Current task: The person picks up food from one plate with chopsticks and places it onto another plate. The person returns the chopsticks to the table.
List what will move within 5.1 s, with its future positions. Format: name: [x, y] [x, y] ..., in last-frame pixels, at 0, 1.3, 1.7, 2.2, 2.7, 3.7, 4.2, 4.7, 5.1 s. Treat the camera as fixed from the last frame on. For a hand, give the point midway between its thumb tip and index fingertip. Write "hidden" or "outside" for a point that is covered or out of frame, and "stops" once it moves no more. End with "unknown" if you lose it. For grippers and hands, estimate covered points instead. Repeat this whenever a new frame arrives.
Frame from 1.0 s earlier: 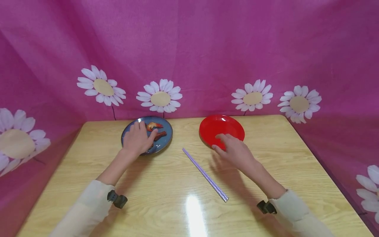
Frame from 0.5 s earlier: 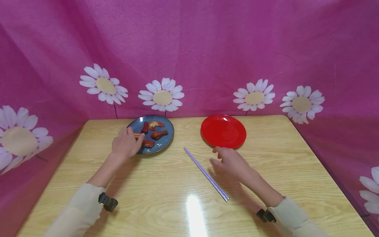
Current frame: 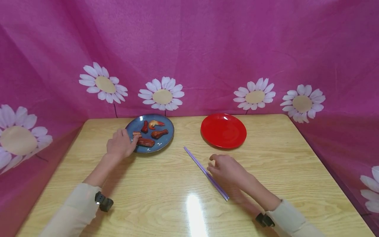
pair of purple chopsticks: [207, 174] [207, 174] [205, 172] [205, 172] [202, 174] [204, 170] [205, 171] [207, 163] [208, 160]
right hand: [211, 162] [209, 173] [208, 173] [209, 174] [206, 173] [208, 172] [209, 172] [209, 165] [209, 158]

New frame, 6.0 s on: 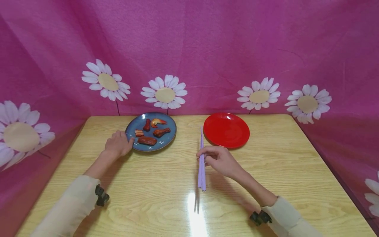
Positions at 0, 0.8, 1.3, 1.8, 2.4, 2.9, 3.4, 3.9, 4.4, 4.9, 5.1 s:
pair of purple chopsticks: [202, 161] [211, 151] [210, 146] [206, 142] [202, 136] [199, 132] [198, 127] [194, 125] [191, 123] [187, 122] [185, 122]
right hand: [203, 155] [205, 150] [204, 141] [201, 138] [199, 133] [197, 126] [197, 123] [192, 120] [188, 120] [185, 119] [184, 119]

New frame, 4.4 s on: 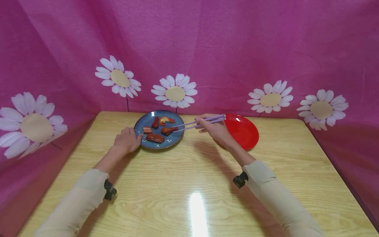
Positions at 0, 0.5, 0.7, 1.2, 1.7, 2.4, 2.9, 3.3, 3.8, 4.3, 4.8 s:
pair of purple chopsticks: [200, 123] [196, 122] [194, 122] [194, 122] [193, 120] [198, 120] [202, 120] [210, 117] [225, 116] [240, 117] [250, 120]
brown chicken drumstick: [169, 131] [169, 131] [169, 131] [169, 131] [168, 131] [171, 130] [173, 127] [177, 123] [189, 119] [203, 119] [214, 120]
right hand: [197, 120] [194, 119] [193, 119] [194, 117] [192, 115] [199, 114] [203, 112] [211, 110] [224, 108] [240, 109] [252, 111]

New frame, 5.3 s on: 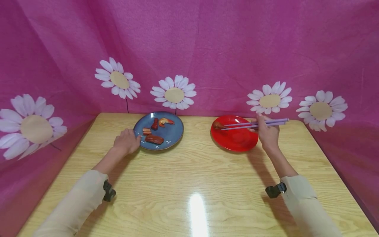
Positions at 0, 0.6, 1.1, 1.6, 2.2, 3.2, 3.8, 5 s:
pair of purple chopsticks: [255, 124] [258, 127] [259, 128] [259, 128] [252, 123] [213, 120] [196, 124] [178, 133]
right hand: [256, 115] [257, 119] [258, 120] [258, 120] [250, 116] [213, 113] [195, 117] [177, 126]

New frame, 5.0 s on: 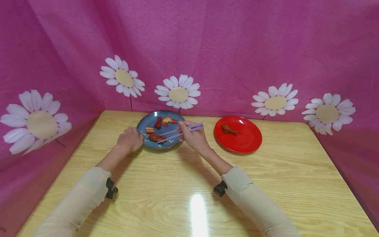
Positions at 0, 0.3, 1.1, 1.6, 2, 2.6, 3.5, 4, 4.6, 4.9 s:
pair of purple chopsticks: [181, 132] [179, 132] [177, 127] [177, 127] [182, 128] [187, 128] [220, 118] [243, 120] [257, 121] [259, 122]
flat oblong piece of brown meat: [157, 138] [158, 137] [158, 134] [159, 133] [164, 134] [168, 135] [192, 121] [213, 120] [228, 121] [231, 122]
right hand: [181, 126] [180, 125] [179, 119] [179, 120] [182, 121] [188, 121] [222, 110] [244, 111] [257, 113] [260, 114]

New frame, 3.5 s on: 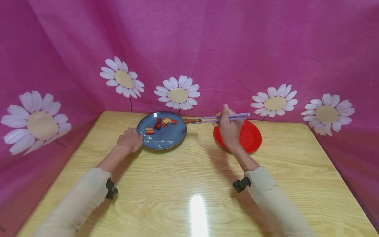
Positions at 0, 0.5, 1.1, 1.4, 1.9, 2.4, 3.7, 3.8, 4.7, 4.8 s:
pair of purple chopsticks: [220, 118] [242, 120] [256, 121] [258, 122] [263, 123] [262, 123] [261, 125] [262, 126] stops
flat oblong piece of brown meat: [192, 121] [212, 120] [227, 122] [231, 123] [236, 124] [237, 124] [238, 125] [238, 125] stops
right hand: [221, 111] [244, 112] [256, 113] [259, 114] [264, 115] [263, 116] [261, 118] [261, 119] [265, 118] [264, 118]

